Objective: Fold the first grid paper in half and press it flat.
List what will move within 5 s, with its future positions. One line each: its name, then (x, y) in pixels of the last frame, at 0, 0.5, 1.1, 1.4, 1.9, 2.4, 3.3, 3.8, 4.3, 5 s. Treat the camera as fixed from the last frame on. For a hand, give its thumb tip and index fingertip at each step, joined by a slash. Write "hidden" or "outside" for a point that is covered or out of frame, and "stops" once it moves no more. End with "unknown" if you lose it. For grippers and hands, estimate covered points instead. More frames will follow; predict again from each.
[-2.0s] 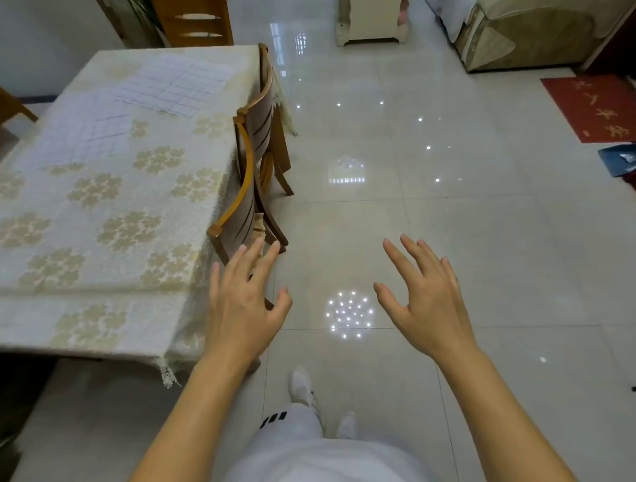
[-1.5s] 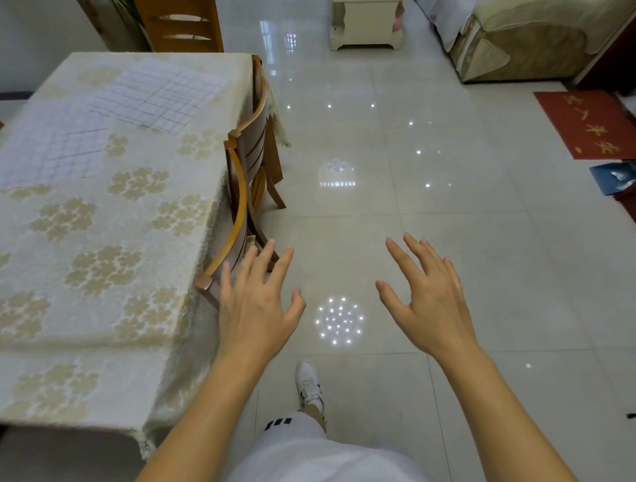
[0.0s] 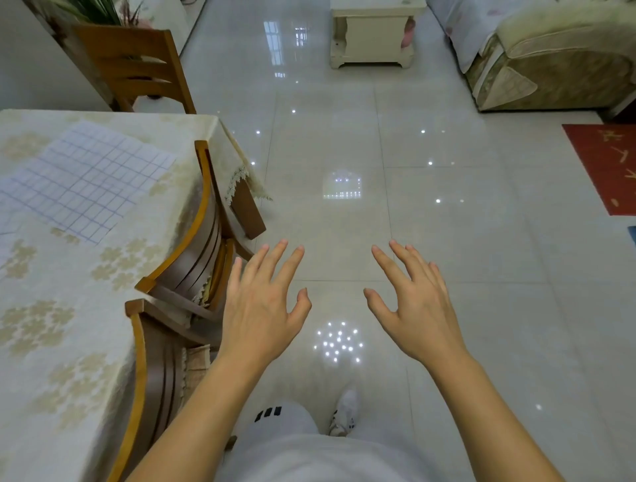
left hand: (301, 291)/(295, 251) (300, 220)/(293, 192) (278, 116)/(274, 96) (279, 95)/(275, 79) (290, 48)/(282, 39) (271, 32)/(258, 32) (162, 35)/(149, 42) (131, 68)/(113, 75) (111, 106)/(98, 122) (144, 145)/(126, 156)
right hand: (372, 291)/(377, 252) (359, 214)/(362, 188) (327, 108)/(333, 91) (322, 85)/(328, 70) (328, 41)/(330, 33) (301, 19)/(296, 20) (189, 37)/(177, 30) (146, 55)/(125, 46) (101, 79)/(84, 91) (120, 134)/(106, 149)

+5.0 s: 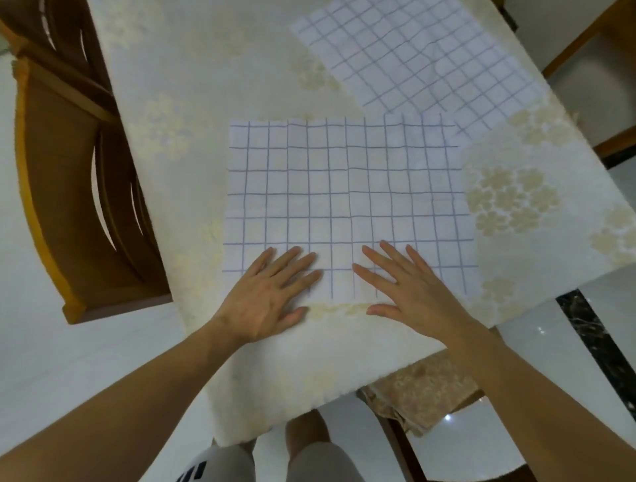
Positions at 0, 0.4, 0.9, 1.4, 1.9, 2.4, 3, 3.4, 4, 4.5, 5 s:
white grid-patterned paper: (349, 207) (350, 204) (350, 208) (352, 213) (330, 258) (306, 313) (328, 277) (329, 273) (324, 273) stops
left hand: (304, 308)/(315, 269) (303, 299)/(314, 269) (319, 306)/(325, 267) (315, 297)/(326, 266) (263, 353)/(281, 319) (184, 425)/(207, 379) (222, 254)/(236, 232) (238, 236)/(245, 209) (267, 295)/(261, 258) (269, 294)/(265, 257) (261, 278)/(256, 241)
right hand: (369, 306)/(361, 263) (368, 305)/(358, 271) (368, 289)/(361, 276) (364, 312)/(364, 276) (404, 355)/(384, 329) (442, 433)/(415, 398) (437, 280)/(420, 243) (403, 223)/(405, 219) (389, 261)/(405, 234) (381, 260)/(402, 226) (372, 251)/(395, 216)

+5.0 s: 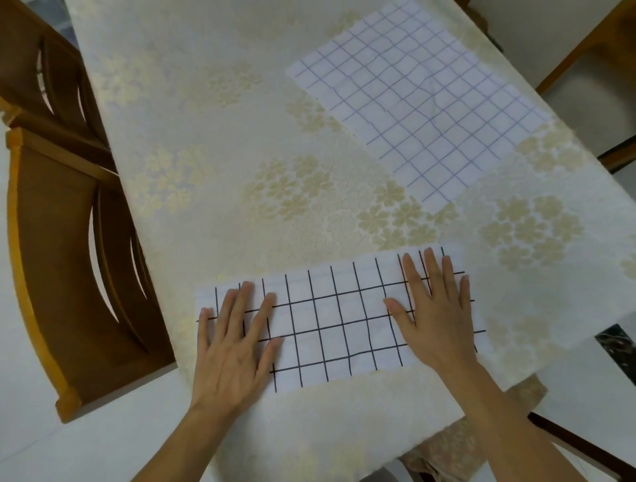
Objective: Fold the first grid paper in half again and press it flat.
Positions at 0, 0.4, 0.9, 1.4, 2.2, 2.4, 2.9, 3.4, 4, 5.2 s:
white grid-patterned paper: (339, 320) (342, 324) (332, 324) (358, 334) (374, 314) (382, 314) (395, 317) (372, 322) (304, 337) (295, 345)
left hand: (274, 341)/(265, 298) (271, 352)/(262, 307) (285, 351)/(287, 309) (401, 304)/(425, 287) (461, 288)/(473, 278) (463, 286)/(474, 281) (474, 282)/(483, 280) (441, 268)/(471, 278) (304, 300)/(329, 309) (306, 326)/(340, 312)
right hand: (391, 300)/(411, 260) (394, 308)/(414, 267) (398, 311)/(417, 272) (482, 344)/(498, 324) (472, 321)/(483, 316) (470, 317)/(481, 311) (497, 318)/(499, 317) (480, 328)/(474, 307) (322, 372)/(328, 337) (311, 353)/(350, 342)

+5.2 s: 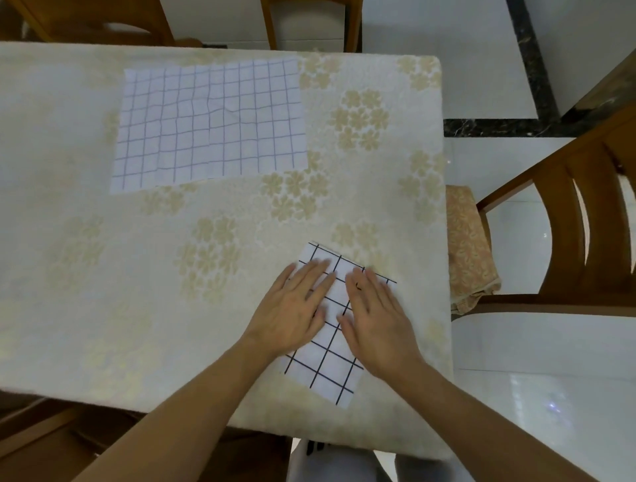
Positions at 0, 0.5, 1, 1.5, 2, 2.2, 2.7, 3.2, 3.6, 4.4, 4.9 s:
white grid-patterned paper: (331, 323) (325, 326) (327, 321) (323, 321) (323, 322) (323, 321) (322, 322) (336, 292) (363, 242) (365, 234) (369, 232)
left hand: (323, 305)/(329, 275) (331, 287)/(334, 251) (324, 321)/(322, 279) (311, 340)/(306, 295) (322, 270)/(332, 247) (330, 254)/(341, 239) (333, 258)/(335, 252) (351, 237)/(360, 227) (351, 193)/(376, 182) (324, 271)/(336, 247) (361, 233)/(370, 209)
right hand: (344, 314)/(354, 281) (331, 302)/(355, 263) (339, 314)/(369, 273) (315, 360)/(338, 308) (359, 303)/(363, 282) (375, 276)/(377, 267) (368, 274)/(378, 269) (376, 254)/(382, 242) (399, 218)/(393, 204) (371, 311)/(361, 277) (365, 239)/(383, 215)

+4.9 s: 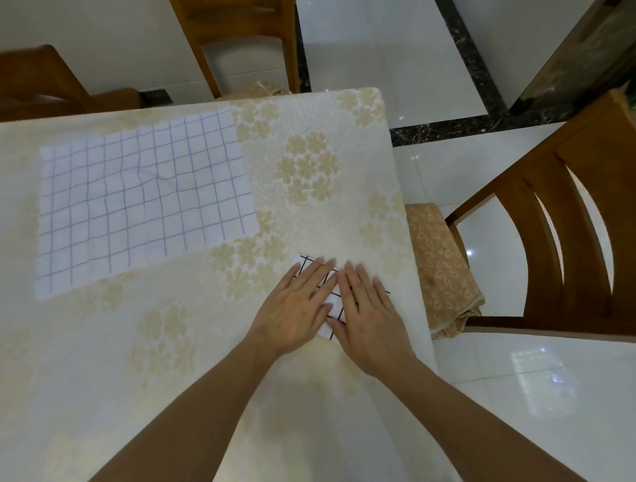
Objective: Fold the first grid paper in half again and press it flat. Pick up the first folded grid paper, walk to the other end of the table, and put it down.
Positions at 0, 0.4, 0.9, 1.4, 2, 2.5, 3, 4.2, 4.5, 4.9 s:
white grid-patterned paper: (335, 298) (333, 299) (339, 304) (336, 305) (339, 307) (342, 305) (338, 341) (436, 443) outside outside
left hand: (327, 301)/(332, 270) (321, 302)/(317, 264) (320, 301)/(309, 261) (286, 284)/(274, 277) (292, 286)/(282, 287) (296, 297)/(293, 299) (271, 343)/(280, 361) outside outside outside
right hand: (332, 310)/(348, 275) (331, 322)/(351, 276) (354, 325)/(379, 281) (380, 317)/(387, 328) (378, 314)/(382, 323) (384, 304)/(392, 304) (393, 309)/(403, 324) (465, 351)/(468, 375) (439, 410)/(446, 431) outside

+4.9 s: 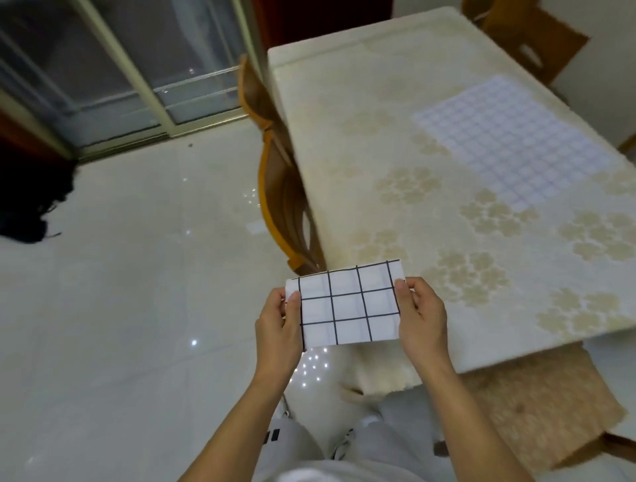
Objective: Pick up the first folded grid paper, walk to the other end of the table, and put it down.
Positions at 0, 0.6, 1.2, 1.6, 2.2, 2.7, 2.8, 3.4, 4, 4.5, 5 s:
white grid-patterned paper: (347, 305) (191, 321) (91, 288) (100, 234) (142, 146) (150, 121) (147, 114) (135, 80) (179, 45) (217, 27) (258, 26)
left hand: (294, 292)/(302, 297) (139, 328)/(147, 327) (43, 295)/(54, 297) (53, 238)/(62, 239) (105, 145)/(111, 145) (122, 121)/(127, 121) (119, 113)/(123, 112) (109, 77)/(114, 77) (158, 42)/(162, 43) (199, 21)/(201, 20) (247, 15)/(248, 19)
right hand: (399, 283)/(392, 294) (232, 280)/(237, 298) (131, 255)/(131, 271) (136, 208)/(141, 222) (174, 130)/(178, 143) (178, 107)/(178, 117) (174, 99)/(174, 111) (159, 69)/(161, 80) (202, 39)/(199, 43) (240, 25)/(235, 29) (279, 27)/(273, 32)

